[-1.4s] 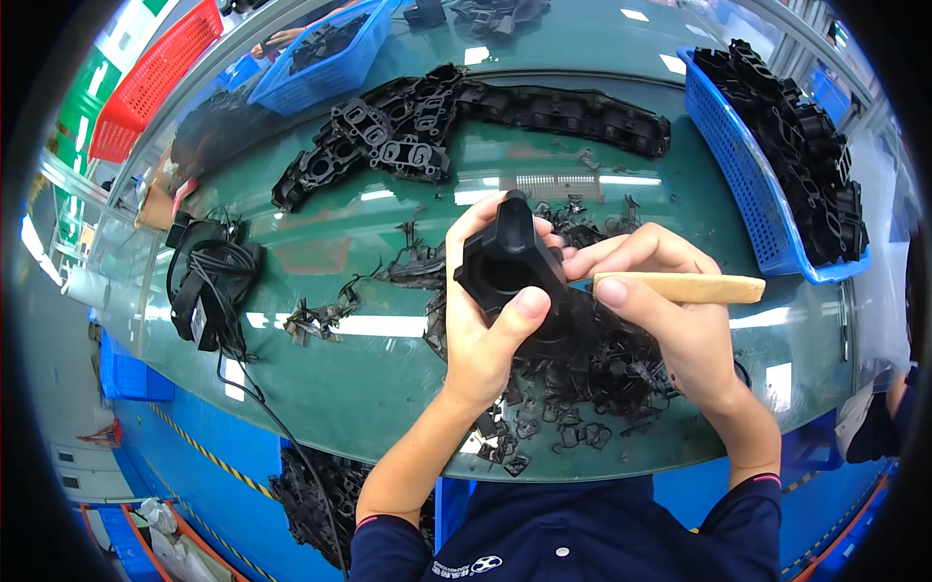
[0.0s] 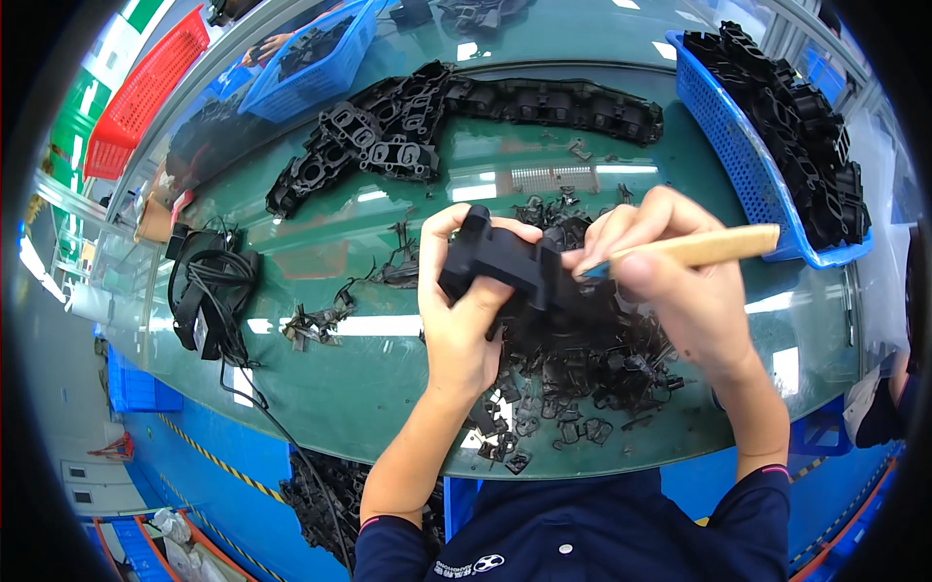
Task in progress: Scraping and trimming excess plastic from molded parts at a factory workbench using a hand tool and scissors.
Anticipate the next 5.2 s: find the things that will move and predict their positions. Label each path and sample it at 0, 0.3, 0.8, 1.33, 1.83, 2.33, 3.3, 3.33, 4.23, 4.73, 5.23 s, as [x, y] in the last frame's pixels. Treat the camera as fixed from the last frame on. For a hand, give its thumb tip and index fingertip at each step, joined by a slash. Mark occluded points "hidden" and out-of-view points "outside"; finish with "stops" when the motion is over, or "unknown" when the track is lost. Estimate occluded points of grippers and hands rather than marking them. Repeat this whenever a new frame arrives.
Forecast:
black molded plastic part: [513, 276] [510, 277] [526, 302] [540, 342] [588, 297] [516, 279] [535, 301] [535, 301] [530, 305] [523, 287] [518, 284]
wooden-handled scraper knife: [681, 252] [716, 237] [686, 291] [677, 265] [647, 244] [706, 300] [674, 350] [674, 350] [662, 355] [639, 409] [681, 361]
left hand: [516, 273]/[474, 207] [496, 269]/[464, 198] [485, 255]/[530, 205] [526, 267]/[578, 276] [582, 337]/[568, 224] [402, 265]/[525, 209] [432, 331]/[549, 244] [435, 332]/[549, 244] [469, 326]/[550, 246] [420, 291]/[525, 233] [478, 309]/[517, 221]
right hand: [618, 261]/[624, 257] [644, 234]/[652, 227] [600, 298]/[607, 275] [607, 243]/[612, 215] [606, 201]/[614, 199] [611, 292]/[631, 260] [595, 363]/[603, 341] [595, 363]/[603, 340] [585, 362]/[595, 339] [574, 346]/[583, 345] [590, 366]/[603, 337]

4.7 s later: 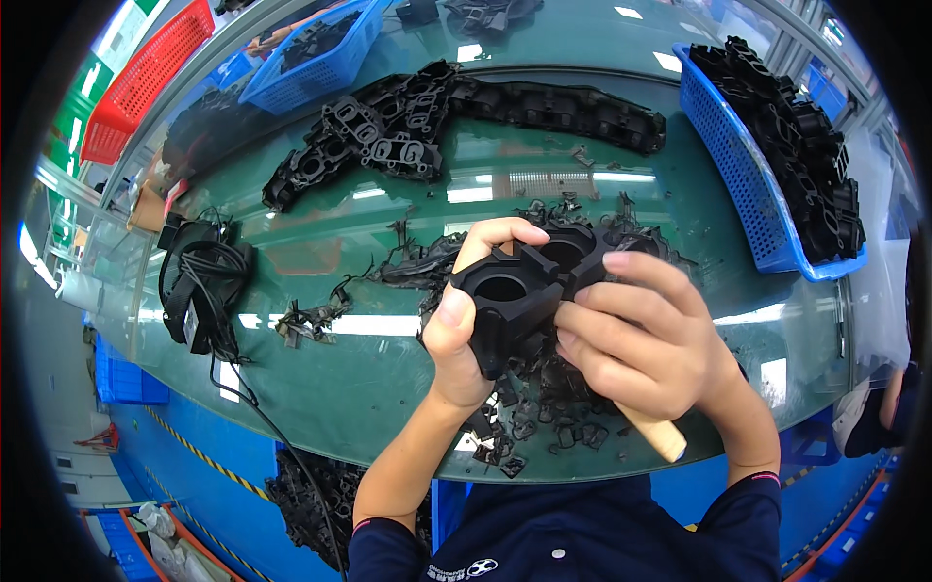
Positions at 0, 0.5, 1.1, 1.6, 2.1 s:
black molded plastic part: [530, 291] [527, 288] [517, 269] [524, 281] [507, 293]
wooden-handled scraper knife: [641, 415] [688, 367] [633, 416] [727, 305] [708, 316]
left hand: [430, 292]/[532, 237] [493, 312]/[525, 225] [540, 331]/[490, 215] [441, 274]/[523, 226] [354, 259]/[515, 235]
right hand: [577, 352]/[587, 351] [599, 372]/[614, 343] [558, 389]/[571, 371] [637, 303]/[639, 283] [626, 322]/[637, 306]

